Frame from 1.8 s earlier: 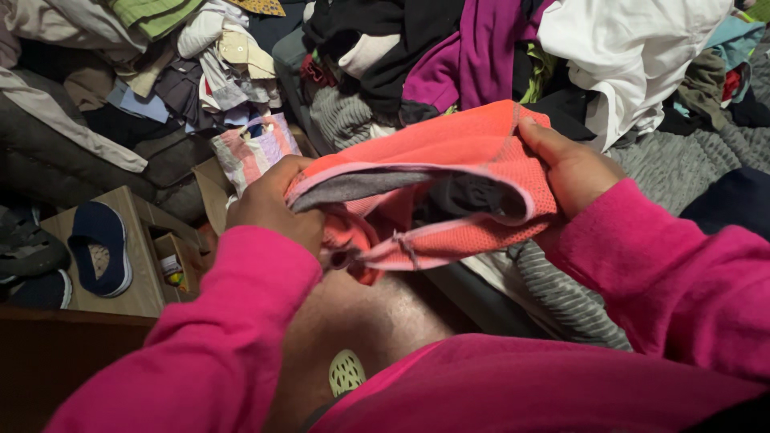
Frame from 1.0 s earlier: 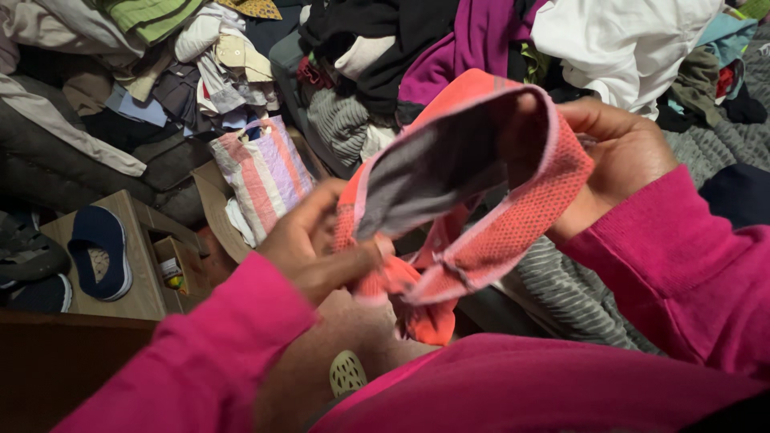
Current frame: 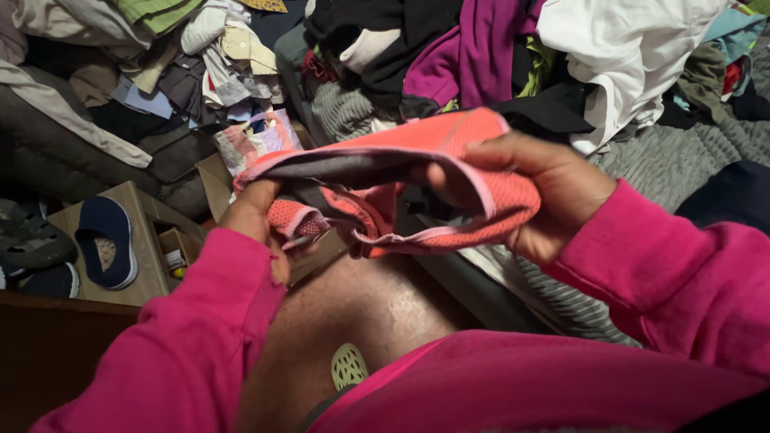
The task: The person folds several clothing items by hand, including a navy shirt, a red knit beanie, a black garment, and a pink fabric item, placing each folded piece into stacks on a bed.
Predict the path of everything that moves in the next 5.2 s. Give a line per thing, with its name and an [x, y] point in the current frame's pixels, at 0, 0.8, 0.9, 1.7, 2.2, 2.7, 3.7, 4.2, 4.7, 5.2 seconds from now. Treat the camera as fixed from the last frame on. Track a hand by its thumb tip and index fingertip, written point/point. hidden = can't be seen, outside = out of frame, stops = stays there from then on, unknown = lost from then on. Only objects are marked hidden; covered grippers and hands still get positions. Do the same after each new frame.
coral sports bra with gray band: [391, 180] [394, 168] [398, 168] [393, 182] [395, 212] [425, 215] [435, 211] [396, 189] [411, 180] [409, 143]
left hand: [281, 193]/[281, 176] [390, 213]/[388, 140] [402, 224]/[399, 144] [275, 162]/[277, 158] [382, 160]/[397, 96] [343, 170]/[334, 139] [317, 209]/[327, 157] [243, 150]/[244, 144] [246, 169]/[253, 136] [274, 146]/[257, 132]
right hand: [485, 148]/[445, 142] [387, 210]/[397, 139] [395, 198]/[395, 157] [533, 131]/[532, 137] [464, 190]/[465, 166] [451, 107]/[419, 128] [523, 126]/[519, 134] [565, 129]/[568, 121] [533, 106]/[530, 112] [549, 91]/[543, 80]

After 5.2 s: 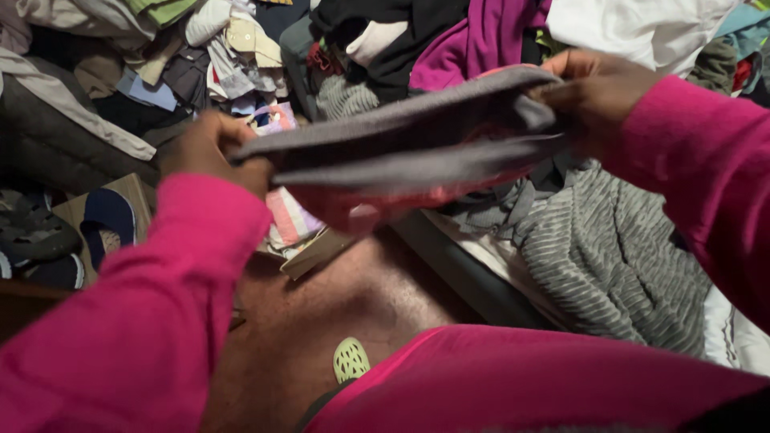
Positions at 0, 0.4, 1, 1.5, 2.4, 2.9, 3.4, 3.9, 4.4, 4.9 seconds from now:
coral sports bra with gray band: [397, 150] [386, 171] [389, 182] [401, 166] [409, 138] [406, 120] [401, 136] [412, 187] [409, 162] [426, 190]
left hand: [266, 159]/[249, 146] [236, 146]/[242, 133] [245, 117]/[247, 109] [257, 148]/[256, 122] [258, 145]/[265, 109] [238, 113]/[241, 86] [245, 108]/[262, 104] [275, 197]/[292, 204] [278, 224]/[320, 221] [268, 190]/[290, 185]
right hand: [532, 93]/[526, 82] [528, 152]/[509, 100] [497, 148]/[507, 156] [553, 132]/[537, 106] [592, 59]/[575, 55] [566, 40]/[561, 64] [570, 50]/[549, 48] [550, 158]/[546, 177] [606, 159]/[595, 154] [557, 162]/[520, 161]

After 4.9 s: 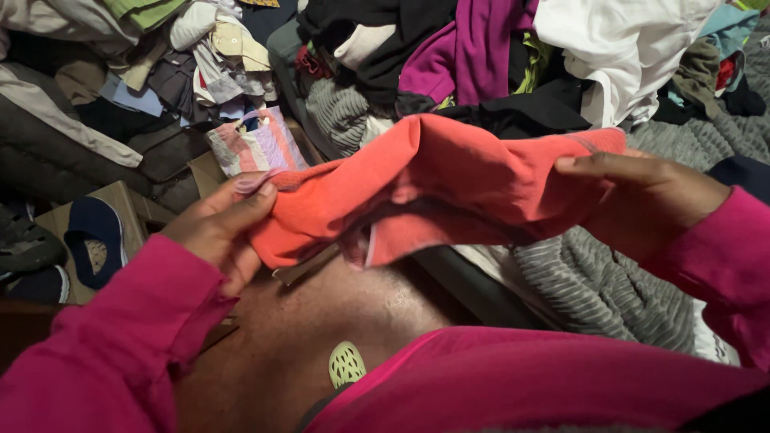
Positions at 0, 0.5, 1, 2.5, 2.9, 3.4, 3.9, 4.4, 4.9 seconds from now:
coral sports bra with gray band: [427, 186] [419, 211] [430, 218] [421, 193] [442, 184] [443, 126] [424, 127] [440, 111] [437, 166]
left hand: [262, 181]/[284, 176] [266, 215]/[241, 174] [311, 236]/[318, 220] [375, 171]/[377, 140] [360, 156]/[349, 148] [320, 77]/[369, 95] [355, 79]/[379, 92] [343, 82]/[348, 48] [336, 167]/[335, 140]
right hand: [563, 163]/[524, 160] [586, 176]/[583, 131] [592, 169]/[593, 155] [462, 219]/[455, 160] [522, 126]/[504, 142] [537, 79]/[489, 94] [524, 80]/[479, 94] [533, 70]/[482, 77] [565, 85]/[474, 109]

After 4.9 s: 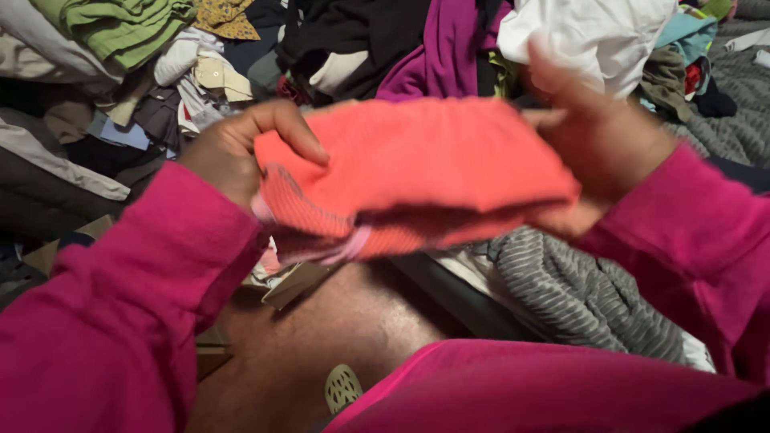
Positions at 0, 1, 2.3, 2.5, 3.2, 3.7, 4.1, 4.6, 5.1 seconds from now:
coral sports bra with gray band: [411, 174] [435, 276] [470, 270] [481, 262] [480, 230] [506, 225] [589, 223] [705, 294] outside
left hand: [317, 182]/[314, 156] [474, 298]/[472, 231] [436, 250]/[443, 223] [451, 241]/[462, 207] [477, 143]/[477, 146] [510, 130]/[508, 132] [594, 200]/[587, 219] [699, 299]/[674, 289] [755, 332]/[731, 319]
right hand: [520, 92]/[443, 119] [454, 241]/[433, 209] [467, 283]/[434, 243] [474, 265]/[457, 257] [486, 203]/[481, 187] [547, 180]/[510, 192] [648, 192]/[606, 192] outside/[715, 289] outside/[769, 335]

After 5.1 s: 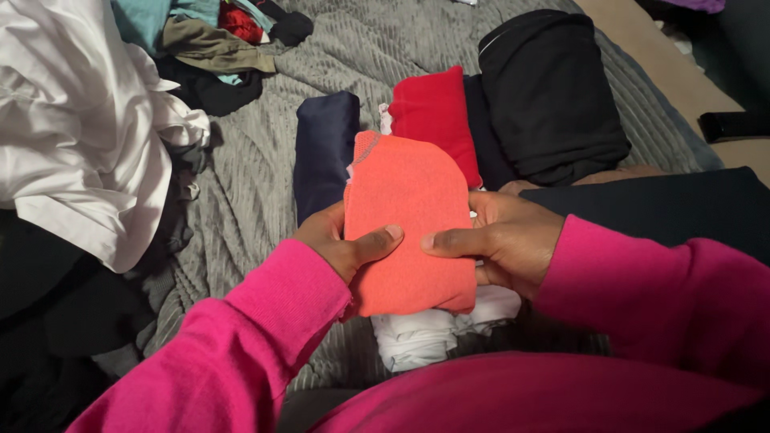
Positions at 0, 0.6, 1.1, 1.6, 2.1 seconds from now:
coral sports bra with gray band: [409, 226] [429, 220] [481, 190] [550, 163] [547, 168]
left hand: [394, 230]/[394, 215] [402, 234]/[401, 209] [394, 243]/[391, 206] [390, 243]/[392, 218] [386, 244]/[388, 221]
right hand: [423, 234]/[408, 220] [455, 217]/[438, 203] [511, 187]/[492, 182] [574, 166]/[567, 167] [573, 172]/[563, 171]

